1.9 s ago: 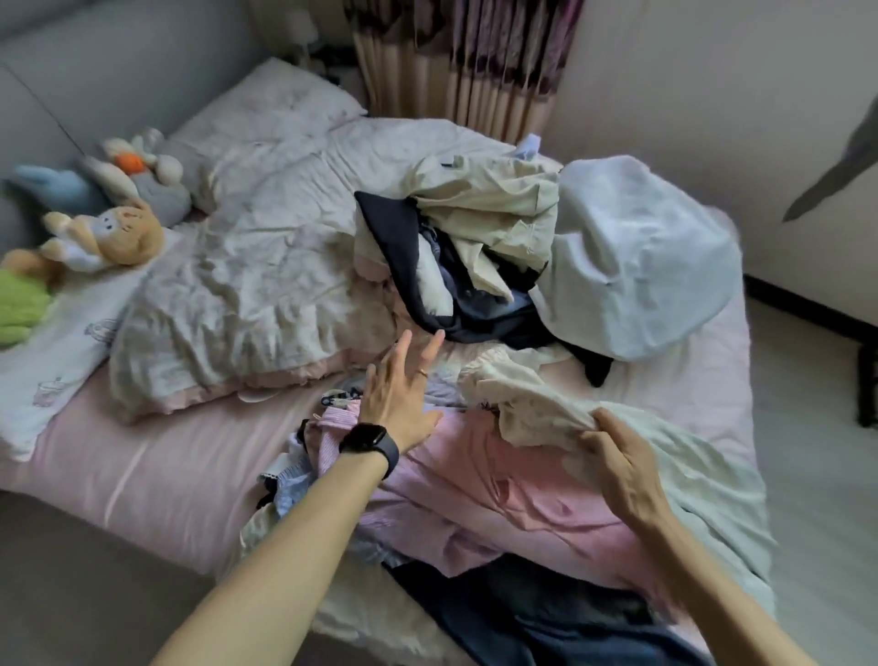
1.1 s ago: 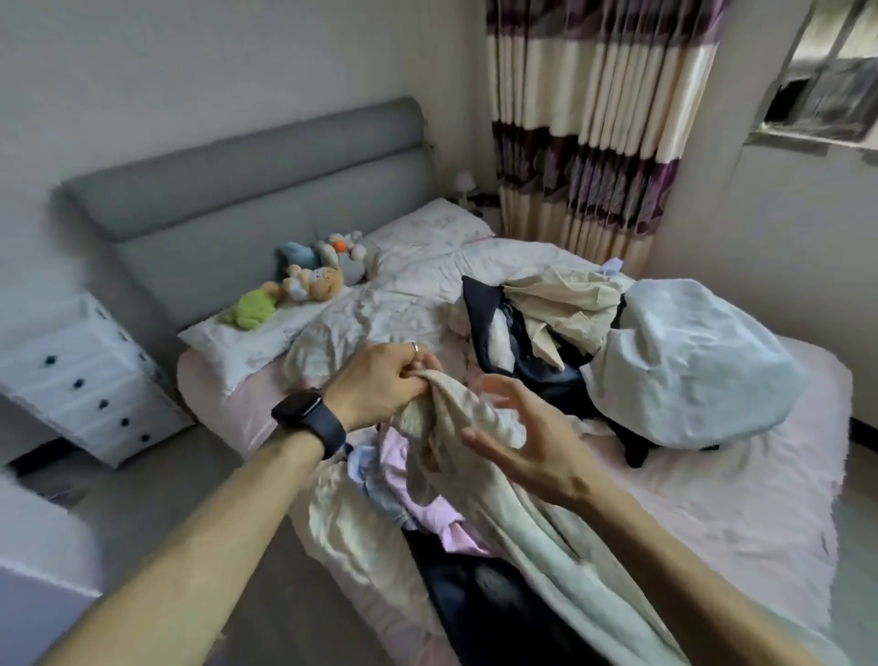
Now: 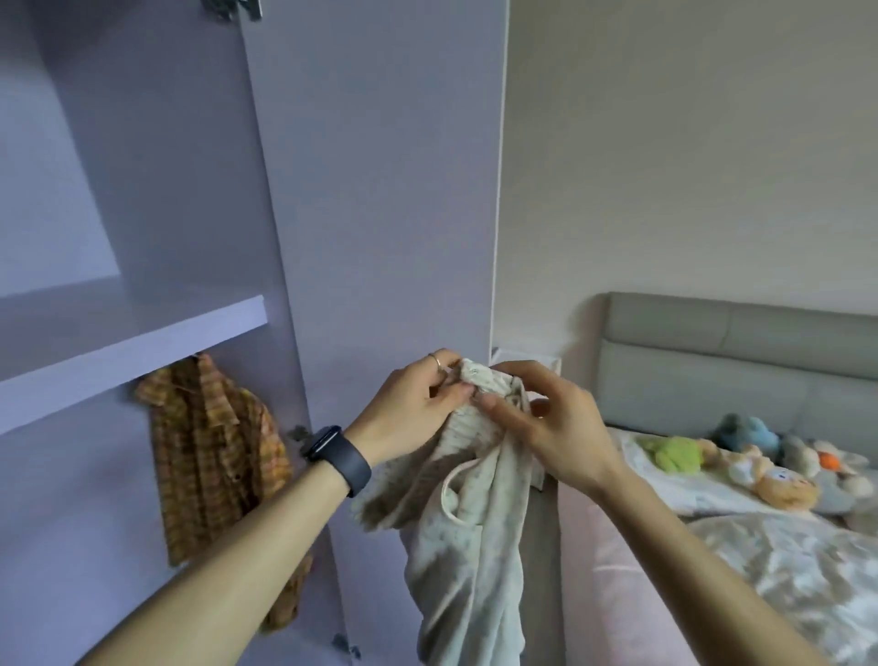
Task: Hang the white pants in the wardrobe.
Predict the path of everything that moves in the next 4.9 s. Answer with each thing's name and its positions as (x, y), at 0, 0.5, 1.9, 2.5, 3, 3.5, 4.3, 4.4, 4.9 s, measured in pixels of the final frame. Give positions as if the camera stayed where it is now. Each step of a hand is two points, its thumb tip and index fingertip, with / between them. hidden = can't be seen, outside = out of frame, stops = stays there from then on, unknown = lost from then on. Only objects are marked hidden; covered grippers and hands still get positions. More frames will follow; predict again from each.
white patterned pants: (469, 529) (368, 520) (234, 630) outside outside outside outside outside outside
left hand: (472, 383)/(472, 382) (291, 495)/(270, 488) outside outside outside outside outside outside outside
right hand: (483, 395)/(489, 375) (376, 382)/(383, 375) (233, 505)/(221, 512) (148, 538)/(115, 550) (23, 641)/outside outside outside outside (32, 564)/(42, 609)

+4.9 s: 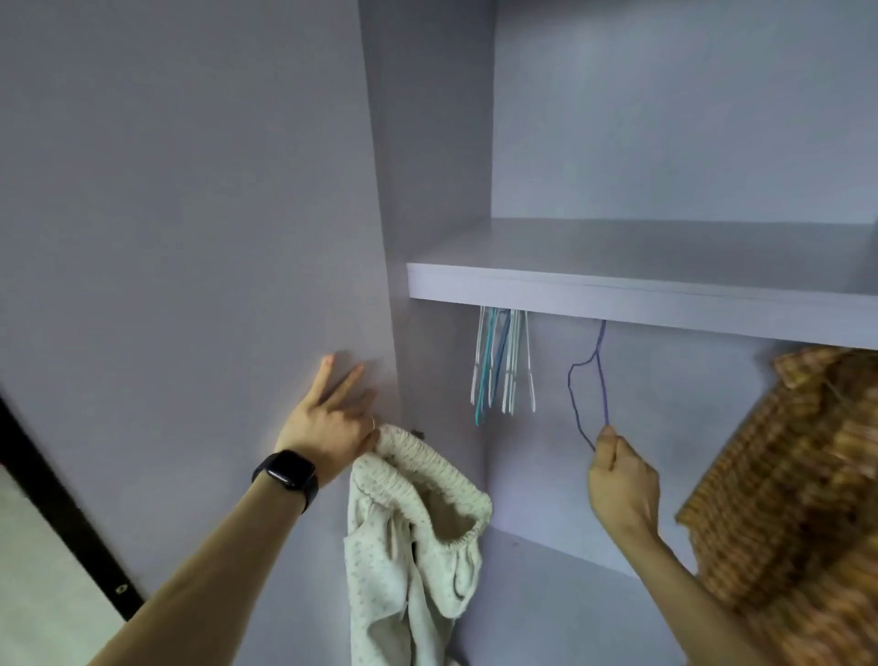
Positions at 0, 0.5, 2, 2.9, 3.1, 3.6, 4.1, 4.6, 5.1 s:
white patterned pants: (409, 556) outside outside outside outside outside outside outside outside
purple hanger: (590, 391) (635, 544) (739, 545) (661, 553) (675, 540) (698, 549) (689, 545) (627, 555) (629, 554)
left hand: (376, 432)/(368, 423) (537, 538)/(542, 562) (625, 588)/(599, 578) (565, 463)/(552, 483) (623, 515)/(609, 527) (617, 535)/(606, 531) (647, 536)/(649, 510) (637, 542)/(632, 536) (620, 528)/(617, 537)
right hand: (610, 431)/(593, 464) outside (800, 560)/(833, 598) (653, 493)/(699, 527) (651, 480)/(714, 523) (689, 482)/(736, 534) (657, 488)/(708, 546) (729, 596)/(719, 603) (753, 571)/(738, 565)

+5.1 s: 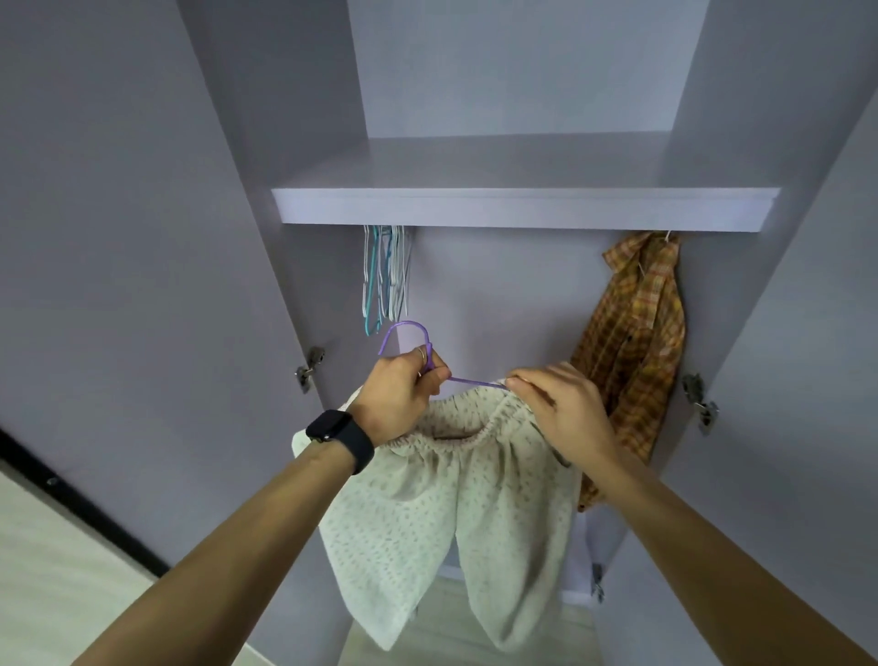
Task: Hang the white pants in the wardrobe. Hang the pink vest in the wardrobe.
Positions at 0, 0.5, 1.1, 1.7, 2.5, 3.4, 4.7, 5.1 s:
white patterned pants: (453, 508) (452, 511) (462, 508) (518, 470) (572, 388) (581, 361) (578, 584) (578, 584)
purple hanger: (442, 384) (451, 398) (463, 398) (507, 348) (606, 292) (633, 260) hidden hidden
left hand: (437, 369)/(437, 376) (450, 381)/(450, 388) (463, 383)/(461, 390) (465, 324)/(476, 289) (502, 249)/(504, 206) (505, 254)/(504, 206) outside unknown
right hand: (514, 378)/(511, 379) (516, 418)/(512, 399) (515, 418)/(521, 423) (554, 370)/(565, 375) (612, 312)/(625, 320) (623, 281)/(654, 281) outside unknown

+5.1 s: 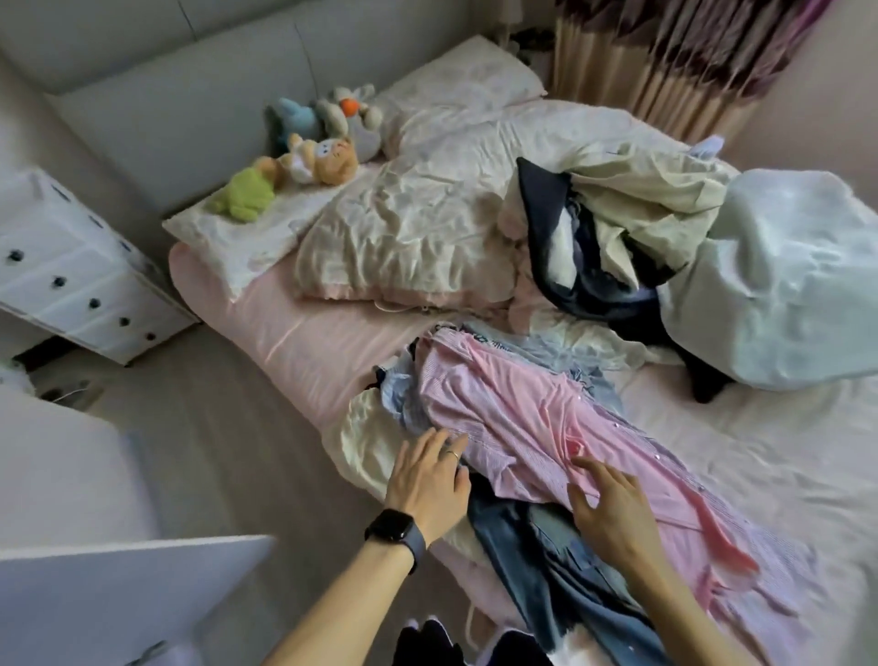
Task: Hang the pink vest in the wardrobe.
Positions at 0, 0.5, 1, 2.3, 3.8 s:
pink vest: (583, 446) (590, 446) (584, 433) (303, 292) hidden
left hand: (463, 464)/(465, 426) (510, 457)/(514, 431) (495, 451)/(500, 429) (96, 187)/(35, 177) unknown
right hand: (570, 490)/(570, 462) (572, 458)/(589, 445) (613, 420)/(612, 419) (322, 93)/(306, 85) unknown

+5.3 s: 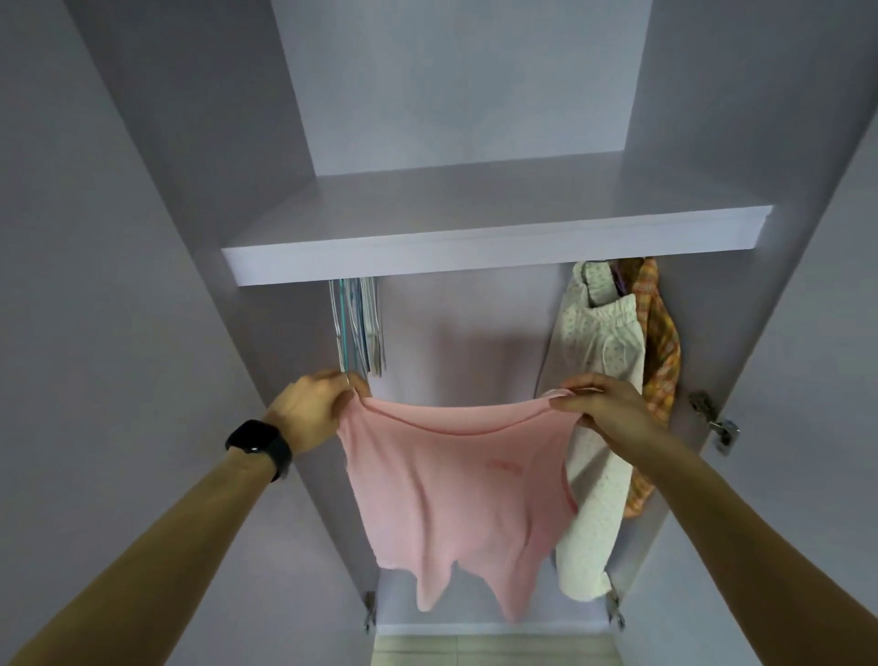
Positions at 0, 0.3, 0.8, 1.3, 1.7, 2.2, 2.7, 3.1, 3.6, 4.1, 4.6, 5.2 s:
pink vest: (460, 494) (465, 523) (438, 500) (427, 488) (370, 476) (287, 480) (289, 509) (293, 525) (461, 618) outside (484, 663) (518, 633)
white wire hanger: hidden hidden hidden hidden hidden (373, 310) (388, 299) (426, 364) (473, 482) (506, 542) (544, 540) (565, 518)
left hand: (342, 398)/(362, 397) (358, 404)/(355, 394) (384, 385)/(382, 375) (420, 392)/(422, 386) (318, 375)/(320, 362) (231, 396)/(221, 387) (237, 399)/(233, 363) (275, 405)/(273, 408) (439, 523)/(449, 529) (469, 562)/(475, 566) (495, 568)/(506, 584) (431, 532)/(437, 538)
right hand: (550, 407)/(556, 387) (555, 405)/(547, 399) (504, 380)/(506, 377) (426, 392)/(424, 382) (406, 376)/(401, 368) (373, 335)/(384, 341) (402, 316)/(403, 328) (472, 393)/(482, 425) (560, 555)/(600, 621) (563, 576)/(569, 604) (553, 481)/(558, 513) (534, 512)/(540, 527)

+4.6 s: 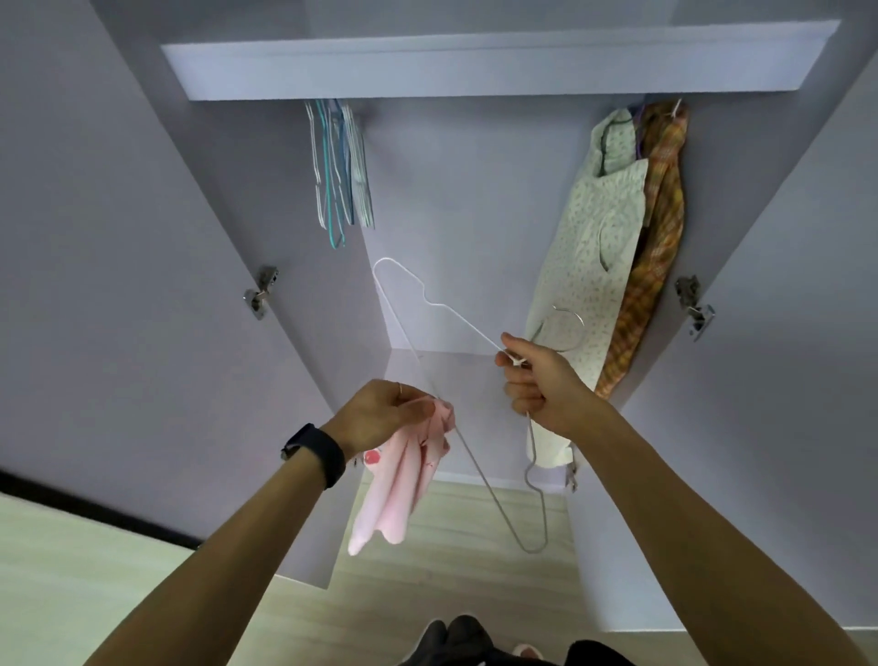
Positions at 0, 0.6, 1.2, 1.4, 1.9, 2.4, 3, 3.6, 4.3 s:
pink vest: (403, 470) (436, 452) (444, 443) (433, 436) (394, 421) (400, 414) (371, 392) (358, 363) (425, 369)
white wire hanger: (480, 384) (502, 367) (550, 369) (562, 385) (540, 272) (470, 205) (393, 289) (413, 251) (414, 226)
left hand: (428, 401)/(436, 415) (370, 362)/(376, 369) (359, 392)/(357, 398) (345, 381)/(347, 381) (390, 316)/(399, 314) (357, 258)/(371, 240) (235, 217)/(227, 206) (212, 210)/(210, 207) (306, 222)/(304, 216)
right hand: (500, 334)/(497, 362) (474, 359)/(477, 372) (537, 354)/(537, 365) (549, 368)/(553, 383) (576, 264)/(565, 301) (502, 216)/(507, 221) (429, 285)/(449, 304) (447, 225)/(467, 247) (403, 186)/(429, 203)

